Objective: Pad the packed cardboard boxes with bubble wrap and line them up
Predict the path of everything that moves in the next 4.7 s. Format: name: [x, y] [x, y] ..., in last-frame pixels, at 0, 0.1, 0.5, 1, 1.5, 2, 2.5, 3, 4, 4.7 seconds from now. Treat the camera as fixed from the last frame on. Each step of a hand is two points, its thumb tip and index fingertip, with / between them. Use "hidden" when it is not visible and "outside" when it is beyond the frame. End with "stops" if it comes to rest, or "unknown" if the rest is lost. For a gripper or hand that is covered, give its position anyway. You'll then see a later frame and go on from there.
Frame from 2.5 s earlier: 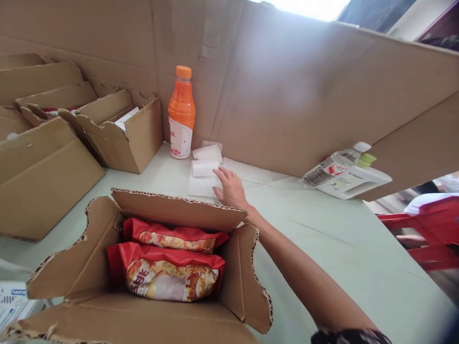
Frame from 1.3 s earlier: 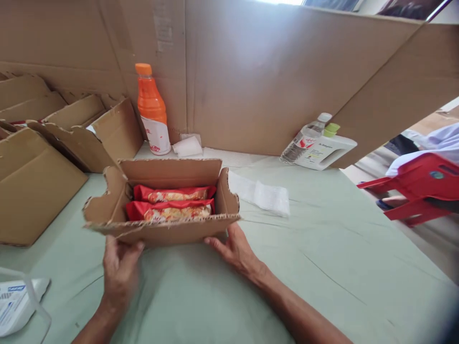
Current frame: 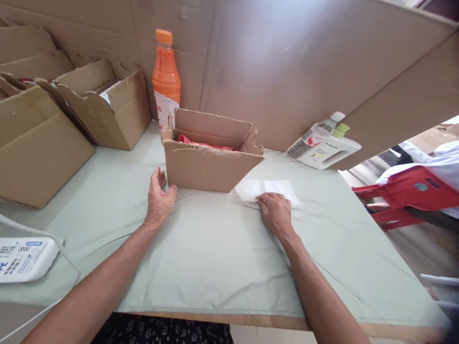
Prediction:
bubble wrap strip: [267, 192] [263, 212] [198, 264] [205, 260] [197, 267] [181, 288] [182, 295] [191, 239] [190, 231] [191, 234]
left hand: [177, 183]/[162, 165] [172, 189]/[156, 169] [178, 256]/[186, 240] [178, 265]/[187, 258] [164, 278]/[182, 260] [161, 308]/[173, 289] [164, 297]/[175, 287] [171, 262]/[167, 236] [167, 256]/[180, 239] [174, 254]/[178, 237]
right hand: [259, 201]/[254, 200] [259, 221]/[252, 220] [205, 276]/[193, 282] [259, 231]/[259, 223] [232, 214]/[227, 210] [197, 233]/[191, 222] [223, 312]/[213, 276] [215, 249]/[216, 226] [207, 269]/[198, 265] [203, 267]/[197, 257]

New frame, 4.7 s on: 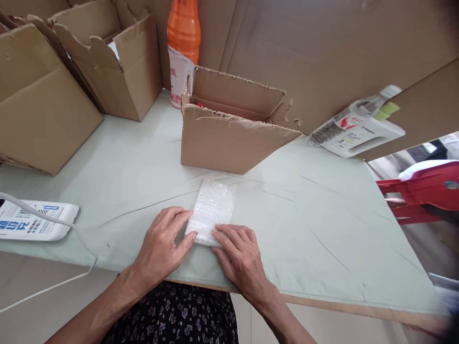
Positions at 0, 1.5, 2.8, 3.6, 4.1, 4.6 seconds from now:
bubble wrap strip: [211, 212] [215, 245] [303, 91] [226, 143] [222, 140] [219, 148]
left hand: [190, 230]/[195, 214] [212, 243]/[200, 201] [197, 153]/[210, 150] [196, 157]/[208, 151] [196, 157]/[207, 147] [192, 155]/[181, 126]
right hand: [218, 245]/[213, 235] [222, 236]/[219, 226] [326, 100]/[334, 84] [236, 138]/[218, 141] [236, 142]/[231, 142] [282, 164]/[286, 152]

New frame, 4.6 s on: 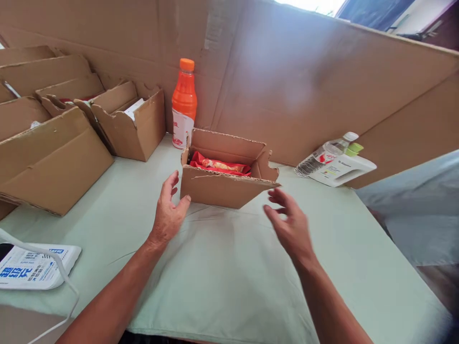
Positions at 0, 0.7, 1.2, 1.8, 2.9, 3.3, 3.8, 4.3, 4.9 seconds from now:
open cardboard box with red snack packets: [224, 172] [200, 193] [95, 177] [76, 161] [71, 163] stops
bubble wrap strip: [211, 188] [207, 197] [207, 197] hidden hidden hidden hidden hidden hidden
left hand: [187, 196]/[179, 171] [164, 245]/[153, 216] [116, 250]/[74, 227] [111, 217]/[72, 199] [145, 245]/[150, 229] [144, 245]/[153, 234] [142, 245]/[152, 235] stops
right hand: [265, 203]/[268, 192] [228, 211]/[230, 201] [143, 194]/[155, 165] [122, 206]/[125, 178] [196, 193]/[198, 183] [185, 209]/[188, 195] [183, 208]/[187, 195] stops

